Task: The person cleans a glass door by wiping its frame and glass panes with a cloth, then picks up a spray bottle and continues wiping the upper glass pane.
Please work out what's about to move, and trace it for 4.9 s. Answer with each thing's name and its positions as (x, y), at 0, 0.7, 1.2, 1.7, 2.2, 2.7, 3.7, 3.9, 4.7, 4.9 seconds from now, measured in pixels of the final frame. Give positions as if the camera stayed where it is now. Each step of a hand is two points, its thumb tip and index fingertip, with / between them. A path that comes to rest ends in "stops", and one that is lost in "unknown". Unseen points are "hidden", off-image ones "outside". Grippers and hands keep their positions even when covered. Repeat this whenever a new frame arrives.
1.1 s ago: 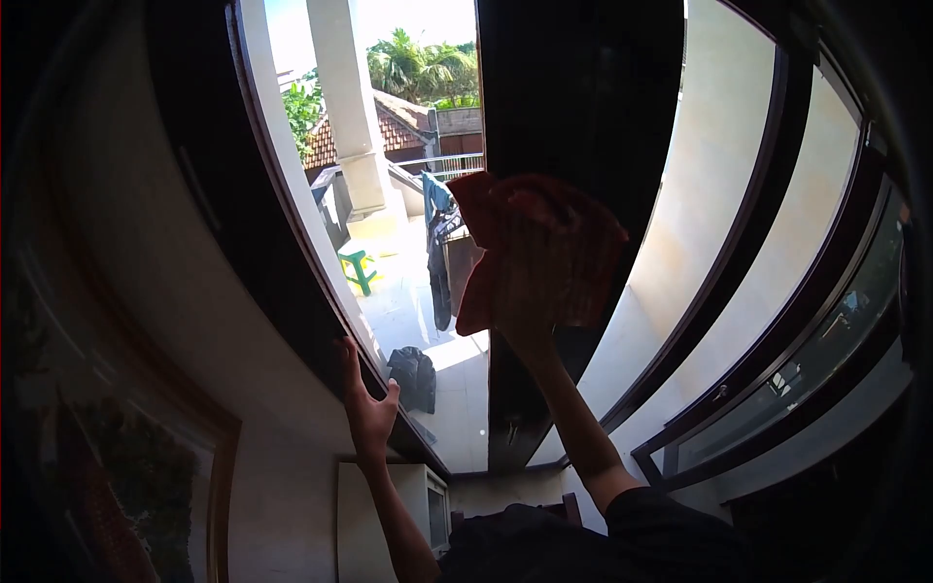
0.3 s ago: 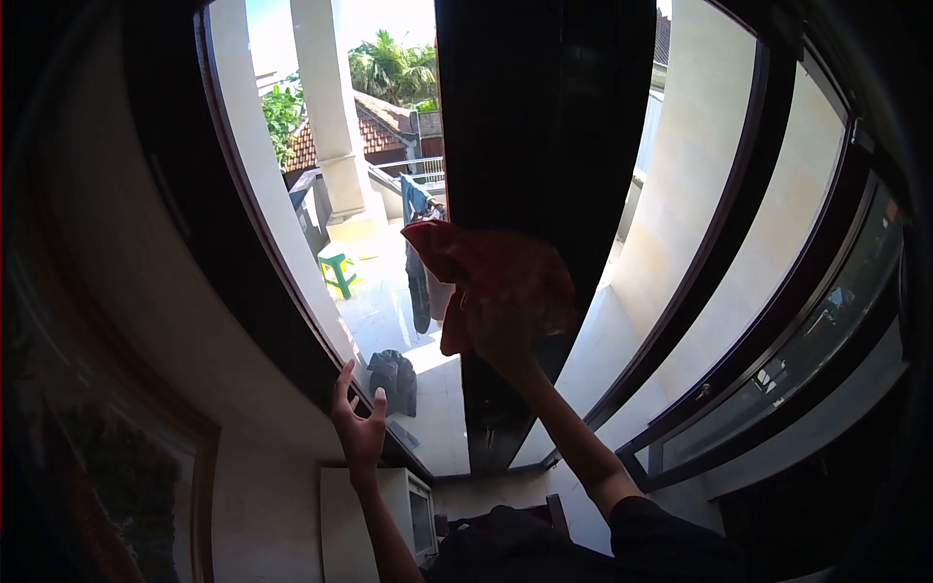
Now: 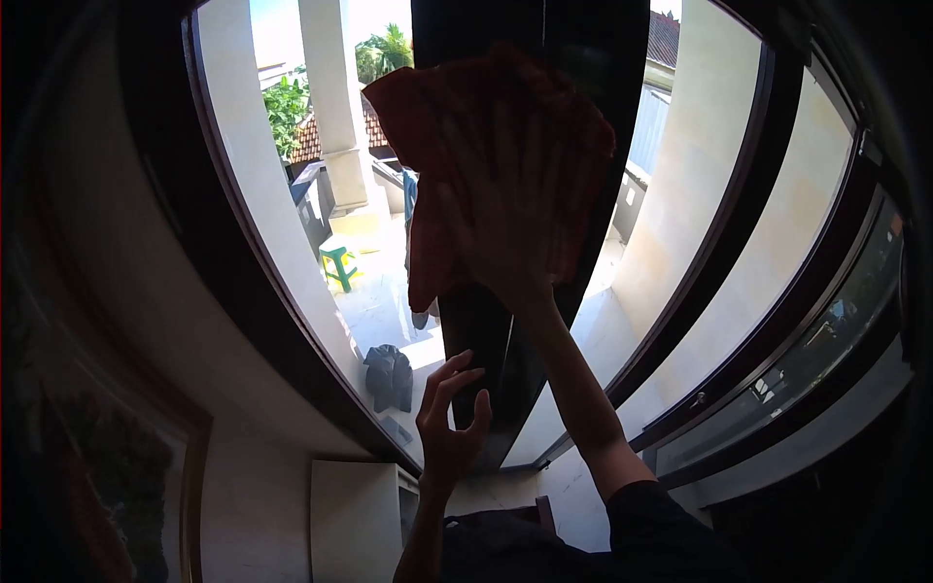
red checked cloth: (493, 172) (476, 323) (494, 319) (487, 321) (487, 304) (487, 336) (607, 314) (598, 313) (523, 318) (543, 359)
pink spray bottle: hidden hidden hidden hidden outside outside (348, 532) (344, 523) (350, 518) (387, 487)
left hand: (479, 393)/(470, 370) (524, 428)/(525, 420) (539, 418)/(535, 400) (558, 451)/(557, 437) (551, 471)/(547, 456) (579, 483)/(578, 473) (360, 531)/(335, 536) (354, 521)/(339, 524) (368, 502)/(353, 460) (394, 447)/(384, 422)
right hand: (443, 196)/(460, 137) (470, 331)/(456, 310) (484, 296)/(468, 270) (486, 333)/(464, 319) (487, 323)/(466, 307) (492, 334)/(470, 319) (599, 323)/(595, 300) (595, 341)/(591, 319) (524, 330)/(527, 306) (548, 365)/(545, 342)

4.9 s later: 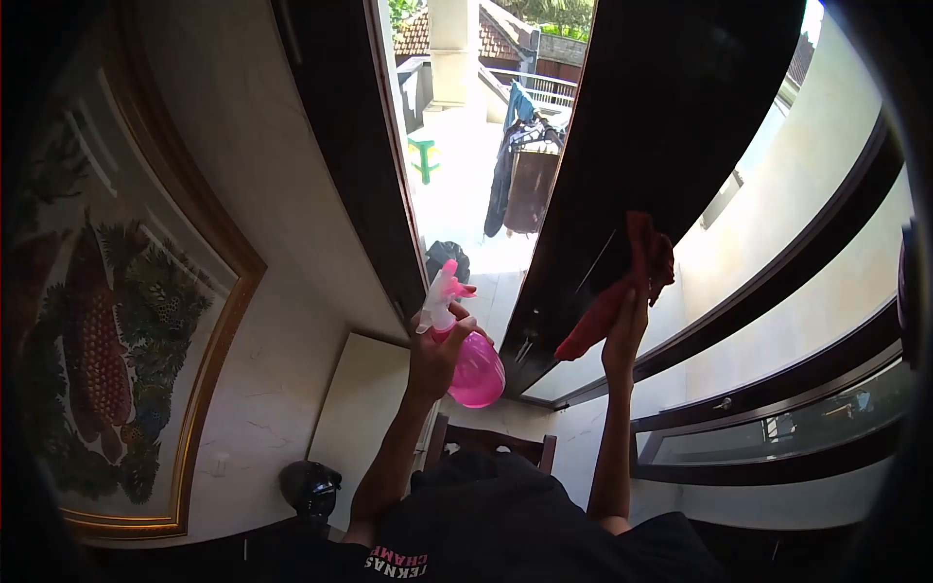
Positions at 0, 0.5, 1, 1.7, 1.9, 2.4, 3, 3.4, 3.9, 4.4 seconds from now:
red checked cloth: (627, 284) (636, 388) (640, 358) (530, 263) (549, 244) (536, 172) (523, 107) (477, 236) (463, 244) (505, 225)
pink spray bottle: (464, 350) (494, 312) (491, 356) (396, 350) (392, 338) (389, 346) (361, 382) (365, 375) (377, 378) (383, 354)
left hand: (467, 320)/(462, 293) (486, 275)/(472, 248) (479, 335)/(470, 309) (398, 348)/(395, 329) (394, 337)/(392, 316) (399, 351)/(394, 322) (370, 375)/(360, 351) (375, 368)/(368, 353) (385, 372)/(379, 363) (389, 349)/(383, 330)
right hand: (632, 291)/(633, 269) (650, 386)/(649, 367) (656, 362)/(653, 341) (533, 247)/(549, 231) (515, 244)/(528, 227) (507, 201)/(524, 180) (473, 103)/(496, 63) (446, 228)/(438, 205) (436, 227)/(430, 206) (474, 213)/(483, 187)

